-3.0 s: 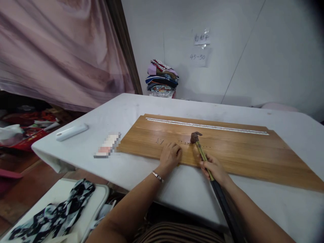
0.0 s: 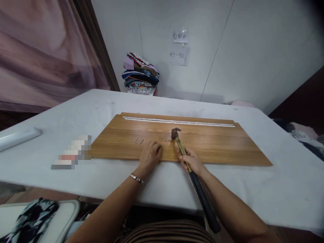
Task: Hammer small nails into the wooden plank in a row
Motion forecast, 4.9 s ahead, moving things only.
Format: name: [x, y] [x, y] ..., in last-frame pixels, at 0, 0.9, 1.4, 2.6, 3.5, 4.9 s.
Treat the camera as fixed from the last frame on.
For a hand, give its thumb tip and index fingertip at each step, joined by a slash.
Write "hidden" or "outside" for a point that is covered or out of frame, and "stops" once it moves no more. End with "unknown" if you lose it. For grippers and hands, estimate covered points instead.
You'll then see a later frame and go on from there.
left hand: [161, 147]/[162, 150] [161, 147]/[161, 150] [154, 145]/[155, 145] [135, 140]/[135, 141] stops

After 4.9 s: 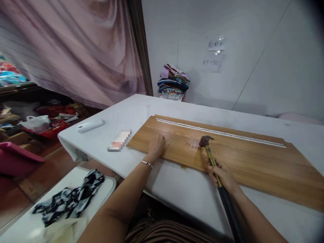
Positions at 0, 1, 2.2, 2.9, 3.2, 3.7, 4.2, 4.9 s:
small metal nail: [164, 138] [165, 139] [165, 138] [161, 137] [161, 136] [164, 135] [165, 133] [171, 141]
left hand: [163, 139]/[164, 140] [165, 140]/[164, 142] [164, 138]/[164, 141] [162, 137]/[162, 139] [162, 137]/[162, 137] [162, 137]/[161, 139] [162, 138]/[163, 138] [172, 141]/[170, 142]

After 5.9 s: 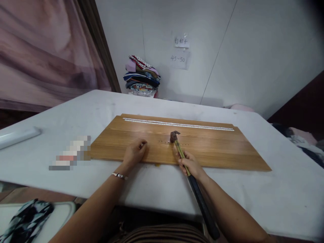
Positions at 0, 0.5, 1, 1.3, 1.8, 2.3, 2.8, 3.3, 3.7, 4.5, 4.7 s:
small metal nail: [145, 143] [147, 143] [147, 144] [148, 144] [171, 141] [175, 140] [176, 140] [175, 142] stops
left hand: [145, 145]/[147, 144] [146, 144]/[147, 143] [147, 146]/[147, 146] [148, 146]/[148, 146] [169, 142]/[170, 143] [174, 140]/[175, 141] [175, 140]/[176, 141] [175, 142]/[177, 144] [176, 143]/[176, 144] [162, 147]/[162, 141] [163, 146]/[162, 141]
right hand: [179, 161]/[177, 156] [180, 161]/[178, 156] [179, 160]/[178, 156] [180, 160]/[178, 155] [184, 155]/[183, 150] [184, 155]/[183, 150] [184, 155]/[183, 150] [182, 157]/[181, 152] [182, 158]/[180, 153] stops

